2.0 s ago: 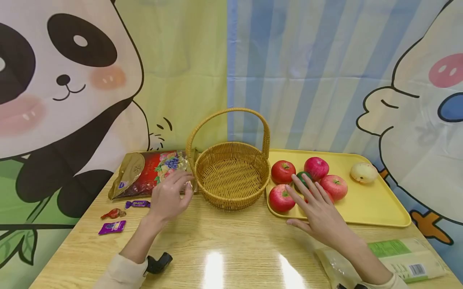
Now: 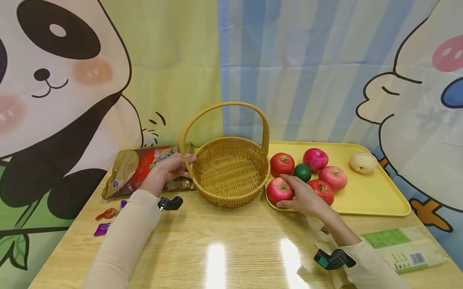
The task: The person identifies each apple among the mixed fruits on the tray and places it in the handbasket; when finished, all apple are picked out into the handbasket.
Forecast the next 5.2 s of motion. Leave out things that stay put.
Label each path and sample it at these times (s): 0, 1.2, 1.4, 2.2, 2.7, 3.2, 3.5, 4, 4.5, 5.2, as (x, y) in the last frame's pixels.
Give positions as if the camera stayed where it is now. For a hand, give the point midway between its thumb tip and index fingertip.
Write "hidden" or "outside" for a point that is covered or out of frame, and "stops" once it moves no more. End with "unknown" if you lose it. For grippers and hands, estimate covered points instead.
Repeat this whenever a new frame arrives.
pinkish-red apple: (279, 192) (284, 186) (285, 182) (250, 174) (226, 176) (222, 176) (220, 179) (220, 183) stops
right hand: (277, 190) (283, 185) (284, 180) (248, 173) (224, 174) (219, 173) (217, 178) stops

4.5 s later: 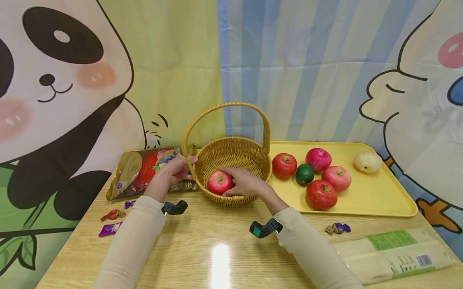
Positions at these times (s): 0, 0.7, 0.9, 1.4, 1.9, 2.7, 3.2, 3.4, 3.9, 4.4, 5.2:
large dark red apple: (321, 195) (321, 195) (321, 195) (321, 195) (321, 195) (321, 195) (318, 195) (317, 195) (317, 195) (315, 189) (280, 172)
right hand: (218, 183) (218, 181) (218, 181) (219, 175) (251, 170) (318, 192) (318, 196) (317, 196) (317, 196) (315, 190) (281, 174)

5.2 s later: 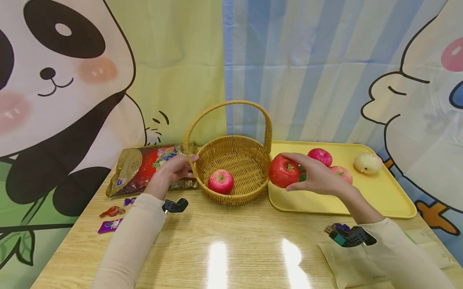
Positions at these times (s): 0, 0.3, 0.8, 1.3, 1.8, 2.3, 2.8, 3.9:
large dark red apple: (284, 171) (269, 170) (255, 171) (248, 175) (244, 178) stops
right hand: (283, 173) (267, 171) (252, 171) (245, 175) (241, 177) stops

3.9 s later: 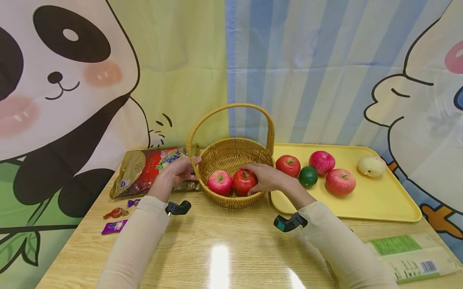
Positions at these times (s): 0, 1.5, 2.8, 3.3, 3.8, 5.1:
right hand: (241, 181) (270, 165) (287, 165) (287, 166) (288, 166) (287, 159)

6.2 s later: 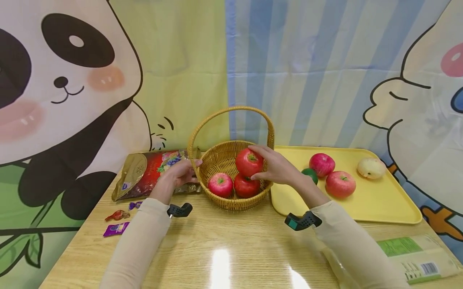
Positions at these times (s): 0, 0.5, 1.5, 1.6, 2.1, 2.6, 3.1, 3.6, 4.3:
red apple: (249, 162) (244, 159) (234, 159) (233, 160) (229, 161) (227, 159) (223, 160) (223, 161) hidden
right hand: (248, 163) (242, 160) (232, 160) (230, 160) (226, 161) (225, 159) (222, 158) (221, 160) unknown

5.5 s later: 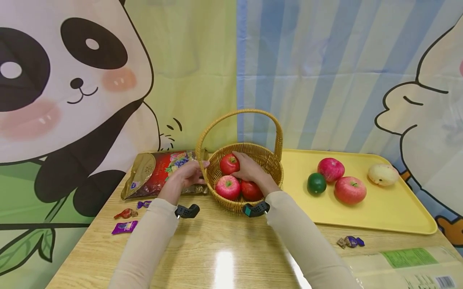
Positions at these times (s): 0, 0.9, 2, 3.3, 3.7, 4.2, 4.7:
right hand: (229, 162) (228, 161) (305, 180) (344, 188) (345, 189) (345, 189) (346, 185)

